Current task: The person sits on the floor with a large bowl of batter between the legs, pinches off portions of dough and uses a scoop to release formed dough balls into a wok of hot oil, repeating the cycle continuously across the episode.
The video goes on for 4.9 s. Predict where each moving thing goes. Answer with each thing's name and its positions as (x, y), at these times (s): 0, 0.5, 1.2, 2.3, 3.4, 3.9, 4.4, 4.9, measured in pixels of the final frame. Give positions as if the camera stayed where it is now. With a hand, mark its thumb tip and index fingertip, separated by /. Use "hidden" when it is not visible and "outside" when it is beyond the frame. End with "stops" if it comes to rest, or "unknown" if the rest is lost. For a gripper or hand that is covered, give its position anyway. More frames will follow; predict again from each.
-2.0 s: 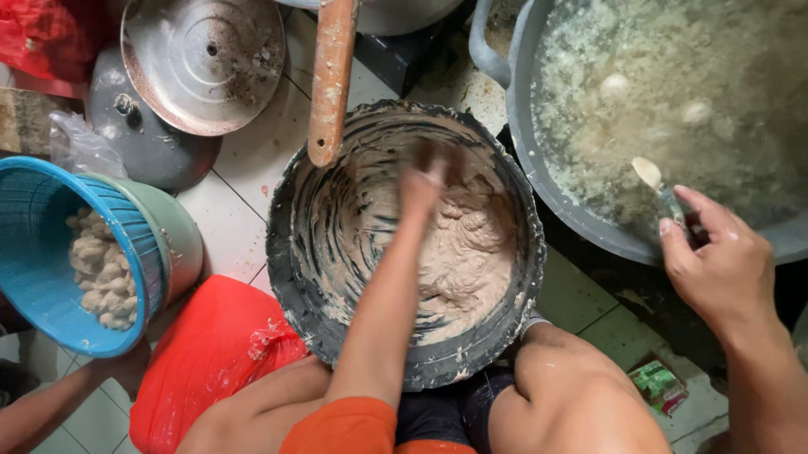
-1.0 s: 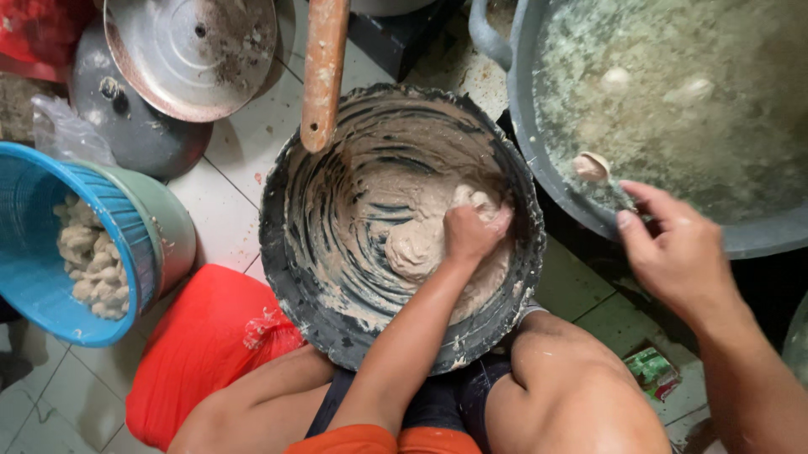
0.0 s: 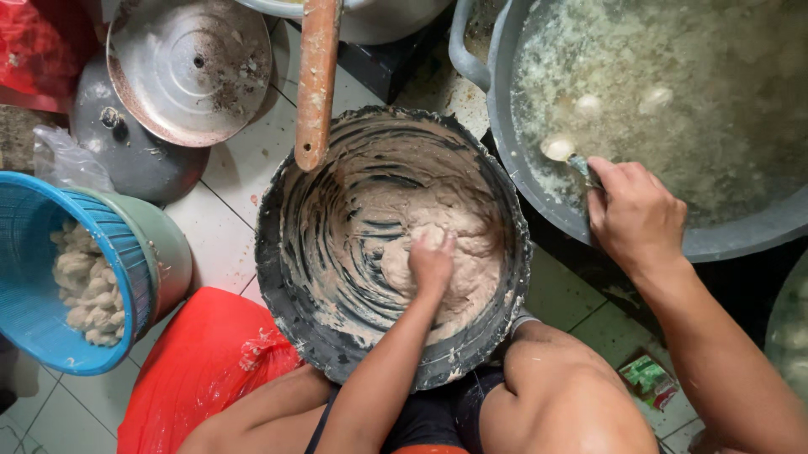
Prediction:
small scoop with green handle: (569, 156) (535, 220) (598, 200) (588, 223) (538, 235) (530, 241) (598, 174) (576, 203)
left hand: (456, 228)/(426, 222) (519, 224)/(503, 227) (507, 223)/(489, 238) (502, 220)/(488, 230) (520, 232)/(502, 234) (459, 228)/(433, 231) (506, 229)/(489, 241) (516, 225)/(497, 243)
right hand: (593, 190)/(593, 163) (559, 251)/(557, 226) (612, 236)/(612, 201) (608, 255)/(601, 232) (564, 268)/(558, 237) (558, 268)/(539, 247) (617, 206)/(618, 178) (595, 233)/(593, 218)

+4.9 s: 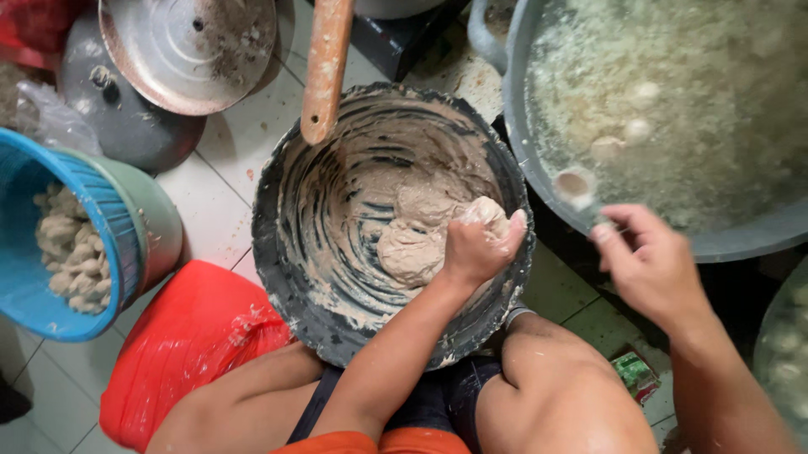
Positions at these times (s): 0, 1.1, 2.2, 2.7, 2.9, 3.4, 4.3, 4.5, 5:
small scoop with green handle: (582, 198) (512, 226) hidden (633, 135) (675, 156) (523, 214) (617, 184) (611, 190) (643, 166)
beige dough batter: (429, 236) (427, 231) (442, 205) (437, 215) (435, 217) (425, 230) (453, 231) (447, 229) (439, 225)
left hand: (520, 216)/(499, 233) (516, 225)/(504, 226) (470, 258)/(463, 264) (473, 211)/(458, 212) (498, 216)/(477, 219) (512, 219)/(495, 221) (459, 164)/(445, 176) (437, 166)/(426, 179) (421, 274)/(415, 290)
right hand: (598, 229)/(597, 214) (533, 256)/(530, 227) (358, 378)/(264, 363) (641, 174)/(655, 134) (679, 185)/(695, 164) (548, 250)/(541, 213) (625, 221)/(640, 193) (619, 223)/(633, 193) (638, 202)/(666, 163)

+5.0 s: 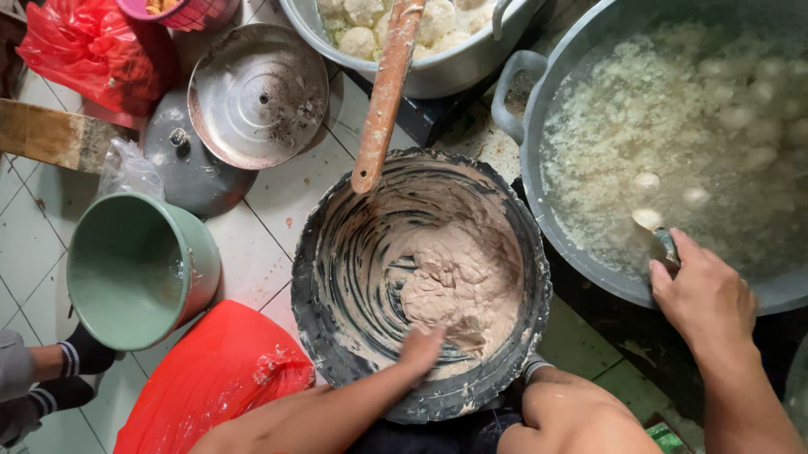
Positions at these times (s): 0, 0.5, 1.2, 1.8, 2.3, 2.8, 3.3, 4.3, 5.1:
small scoop with green handle: (656, 230) (646, 220) (536, 273) (634, 246) (634, 246) (624, 249) (600, 255) (626, 239) (601, 231)
beige dough batter: (461, 280) (453, 273) (451, 278) (473, 285) (461, 272) (467, 272) (465, 262) (463, 263) (463, 273)
left hand: (442, 326)/(436, 344) (529, 265)/(512, 276) (523, 273)/(513, 273) (466, 204)/(462, 217) (387, 232)/(377, 229) (450, 276)/(438, 285) (480, 273)/(482, 285) (459, 260)/(462, 266) (503, 252)/(496, 267)
right hand: (655, 263)/(678, 228) (655, 259)/(664, 231) (561, 304)/(548, 275) (642, 281)/(653, 259) (640, 282)/(650, 265) (628, 283)/(639, 265) (607, 291)/(619, 266) (632, 276)/(645, 252) (619, 267)/(627, 244)

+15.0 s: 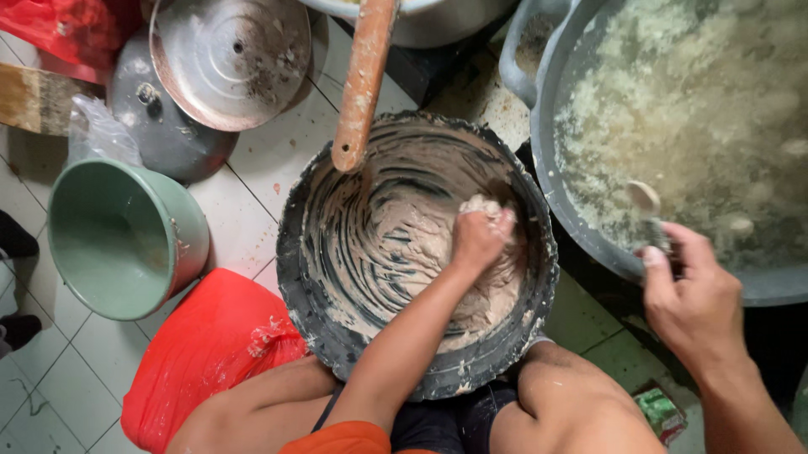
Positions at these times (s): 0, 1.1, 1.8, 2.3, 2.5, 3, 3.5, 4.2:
small scoop with green handle: (649, 211) (560, 238) (614, 188) (582, 232) (542, 249) (614, 211) (534, 252) (597, 214)
beige dough batter: (454, 252) (445, 249) (458, 244) (446, 243) (445, 238) (454, 245) (442, 235) (451, 252)
left hand: (513, 206)/(500, 219) (531, 233)/(512, 242) (477, 280)/(447, 288) (538, 233)/(523, 241) (539, 247)/(532, 243) (514, 235)/(496, 243) (531, 242)/(526, 238) (525, 226)/(506, 245)
right hand: (649, 252)/(660, 228) (587, 272)/(584, 239) (637, 229)/(640, 195) (610, 264)/(610, 244) (571, 285)/(569, 255) (635, 246)/(641, 211) (556, 284)/(544, 256) (612, 253)/(616, 223)

